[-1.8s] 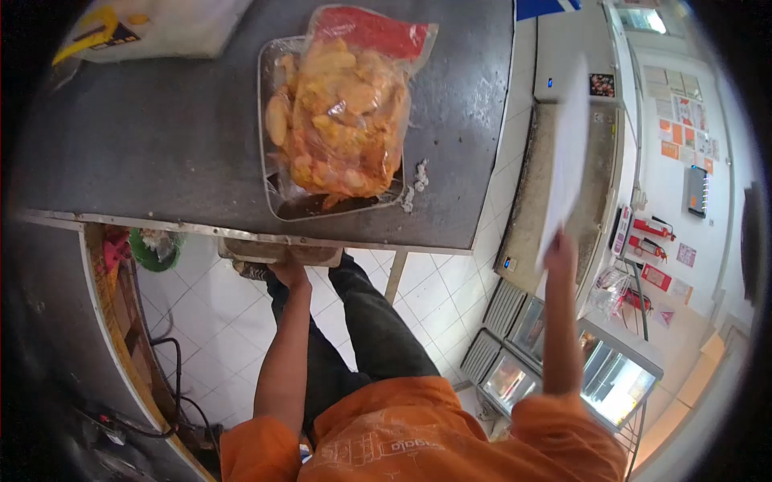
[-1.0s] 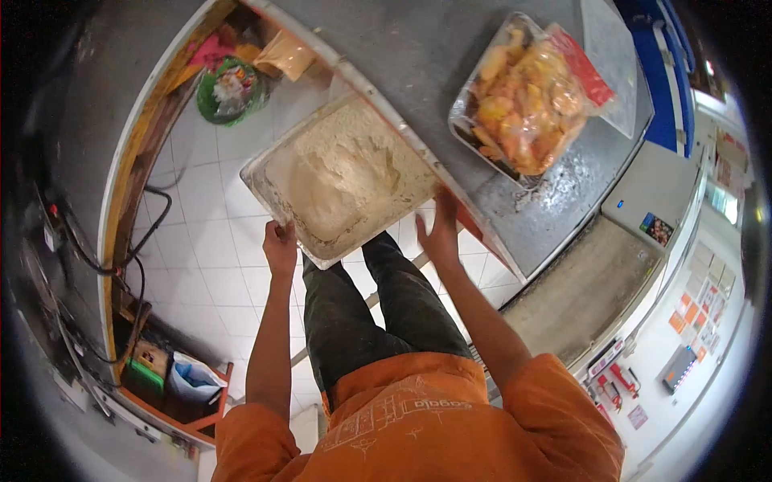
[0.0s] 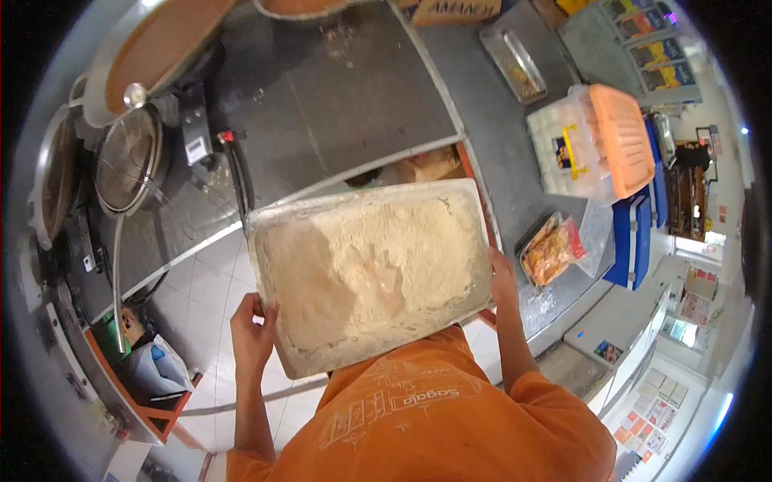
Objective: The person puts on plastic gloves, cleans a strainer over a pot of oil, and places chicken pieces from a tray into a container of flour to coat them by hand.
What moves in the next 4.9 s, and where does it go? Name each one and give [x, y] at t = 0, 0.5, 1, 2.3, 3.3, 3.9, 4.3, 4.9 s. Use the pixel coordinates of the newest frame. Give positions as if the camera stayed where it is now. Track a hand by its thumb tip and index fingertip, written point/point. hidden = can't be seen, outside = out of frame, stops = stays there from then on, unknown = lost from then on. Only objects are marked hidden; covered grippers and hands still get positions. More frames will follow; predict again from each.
rectangular container of flour: [372, 272] [360, 129] [357, 120] stops
crumpled floury plastic gloves: [372, 280] [372, 280] [366, 128] [392, 233] hidden hidden hidden hidden
left hand: [276, 302]/[268, 304] [253, 149]/[256, 170] [291, 154]/[282, 141] [277, 363]/[273, 357] [361, 412]/[348, 412] outside outside outside
right hand: [491, 252]/[483, 250] [467, 106]/[467, 109] [374, 145]/[373, 139] [397, 215]/[391, 202] [320, 339]/[322, 337] outside outside outside

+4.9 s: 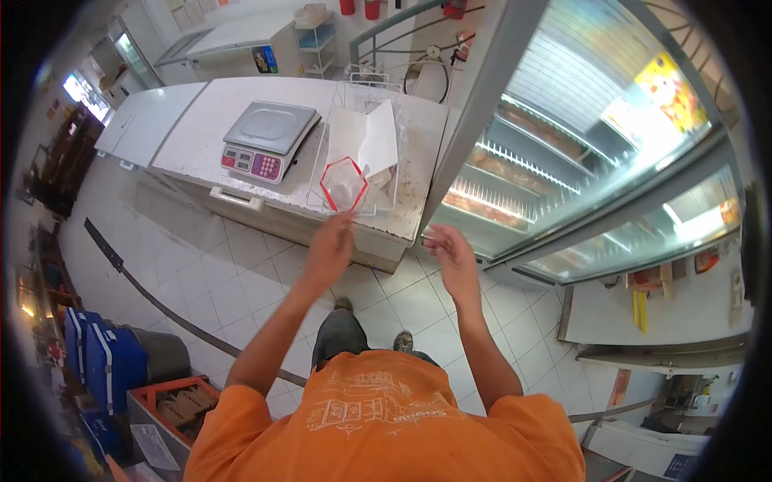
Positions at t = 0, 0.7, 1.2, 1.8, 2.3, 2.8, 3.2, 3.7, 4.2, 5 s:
clear plastic glove: hidden [385, 172] [359, 189] [367, 184] [374, 178] [327, 292] [334, 412] outside outside outside
clear plastic glove: hidden hidden [336, 175] [324, 161] [268, 189] [275, 289] [315, 431] outside outside outside
left hand: [357, 233]/[357, 218] [341, 184]/[343, 180] [338, 173]/[340, 168] [311, 149]/[315, 151] [250, 157]/[261, 159] [247, 309]/[258, 294] [322, 442]/[305, 437] outside outside outside
right hand: [432, 245]/[429, 235] [413, 130]/[410, 133] [355, 181]/[363, 181] [347, 180]/[350, 171] [332, 185]/[330, 171] [316, 282]/[315, 282] [312, 402]/[316, 399] outside outside outside

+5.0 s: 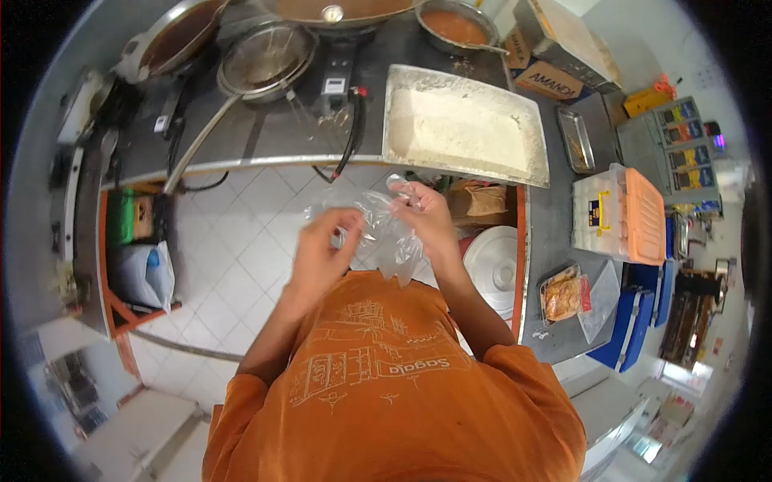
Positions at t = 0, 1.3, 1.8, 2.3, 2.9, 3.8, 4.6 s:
clear plastic glove: [388, 235] [398, 92] [437, 84] [429, 80] [446, 81] [427, 77] [455, 65]
left hand: [352, 226]/[349, 210] [359, 73]/[389, 83] [421, 89]/[424, 81] [414, 102]/[435, 92] [417, 97]/[430, 88] [424, 106]/[427, 95] [434, 113]/[438, 103]
right hand: [393, 207]/[391, 189] [416, 86]/[430, 78] [449, 102]/[447, 90] [428, 95]/[433, 73] [461, 89]/[456, 80] [459, 81]/[435, 76] [490, 52]/[465, 40]

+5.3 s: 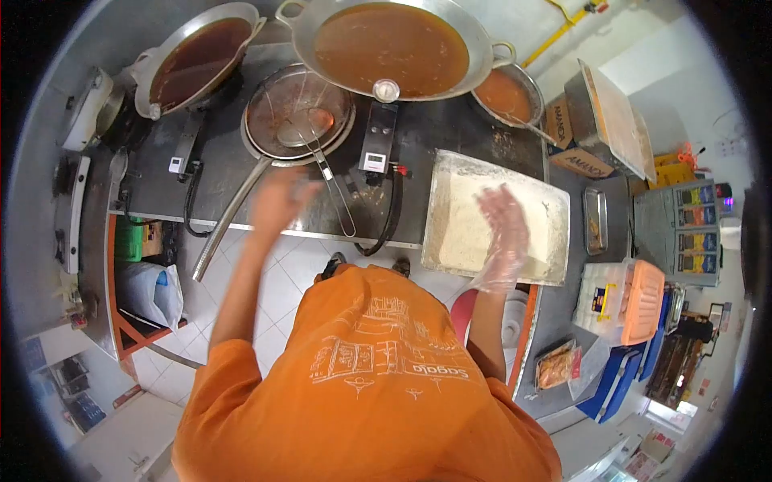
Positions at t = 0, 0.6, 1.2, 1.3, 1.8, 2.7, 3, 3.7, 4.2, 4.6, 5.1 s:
clear plastic glove: hidden [238, 304] [235, 316] [235, 313] [236, 319] [233, 319] [232, 319] hidden hidden hidden hidden
large long-handled mesh strainer: [297, 113] [275, 148] [261, 157] [262, 161] [258, 159] [260, 158] [261, 160] [262, 159] [259, 158] [259, 157] [241, 151]
small fine-mesh skimmer: [304, 128] [284, 158] [275, 136] [260, 110] [285, 105] [284, 126] [274, 144] [284, 105] [296, 108] [287, 112] [256, 73]
left hand: [314, 198]/[299, 181] [240, 262]/[239, 265] [235, 277]/[234, 279] [234, 277]/[234, 279] [235, 279]/[234, 283] [232, 278]/[231, 281] [232, 277]/[232, 281] [230, 278]/[231, 281] [231, 277]/[230, 281] [230, 277]/[231, 279] [220, 294]/[221, 290]
right hand: [511, 212]/[495, 191] [320, 234]/[324, 211] [329, 215]/[331, 212] [321, 195]/[325, 197] [324, 179]/[326, 191] [312, 197]/[318, 197] [323, 206]/[317, 179] [332, 172]/[324, 150] [340, 161]/[327, 138] [324, 152]/[316, 137] [296, 146]/[282, 120]

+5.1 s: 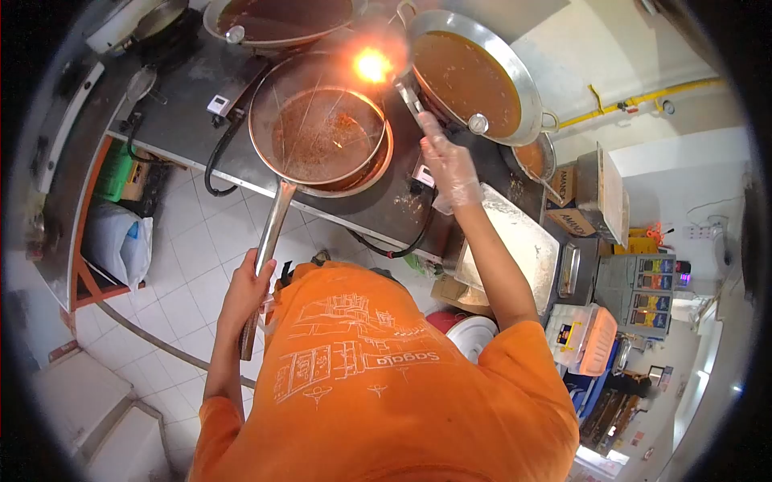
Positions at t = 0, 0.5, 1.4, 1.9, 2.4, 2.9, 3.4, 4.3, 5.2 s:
clear plastic glove: hidden hidden hidden hidden hidden hidden hidden [333, 222] [390, 219]
large long-handled mesh strainer: [317, 118] [307, 109] [326, 106] [303, 106] [334, 142] [338, 131] [330, 127] [337, 137] [337, 137]
small fine-mesh skimmer: [380, 54] [409, 51] [383, 62] [375, 70] [449, 48] [443, 56] [369, 97] [337, 135] [337, 135]
left hand: [273, 262]/[267, 258] [268, 264]/[262, 261] [279, 260]/[275, 256] [260, 263]/[251, 250] [237, 268]/[235, 239] [249, 261]/[244, 233] [285, 250]/[288, 252] [327, 199]/[320, 160] [354, 212]/[347, 181]
right hand: [426, 142]/[427, 115] [454, 151]/[453, 123] [437, 152]/[437, 126] [433, 161]/[431, 137] [465, 163]/[475, 138] [461, 177]/[469, 151] [414, 203]/[410, 172] [357, 231]/[346, 225] [474, 221]/[469, 215]

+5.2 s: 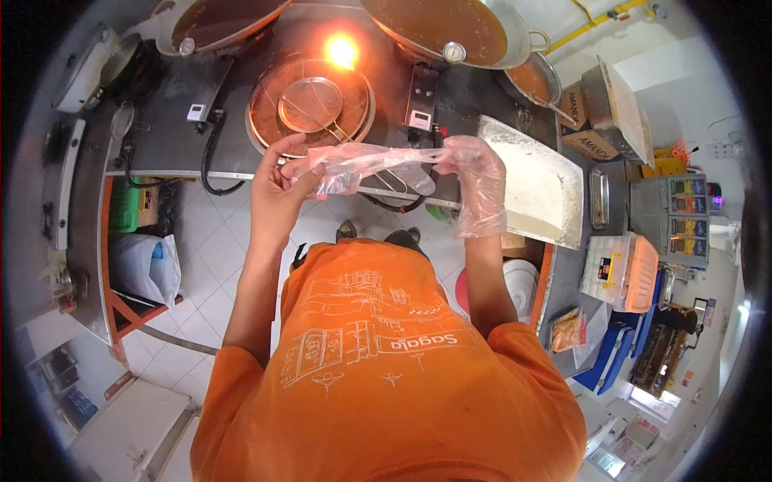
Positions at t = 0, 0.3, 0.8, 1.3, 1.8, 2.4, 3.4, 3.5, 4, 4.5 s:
clear plastic glove: [362, 166] [358, 189] [375, 186] [378, 160] [345, 138] [328, 144] [342, 113] [353, 113] [354, 132] [367, 118]
left hand: [320, 169]/[307, 141] [337, 184]/[327, 144] [352, 188]/[342, 129] [356, 156]/[357, 157] [333, 155]/[330, 156] [358, 201]/[360, 187] [325, 149]/[352, 131] [324, 152]/[351, 131] [307, 122]/[350, 105] [342, 89]/[392, 70]
right hand: [460, 149]/[453, 144] [451, 168]/[451, 148] [389, 161]/[387, 160] [406, 108]/[406, 99] [386, 150]/[395, 147] [359, 158]/[341, 139] [354, 201]/[340, 183] [365, 196]/[354, 179] [354, 192]/[344, 184] [360, 182]/[348, 165]

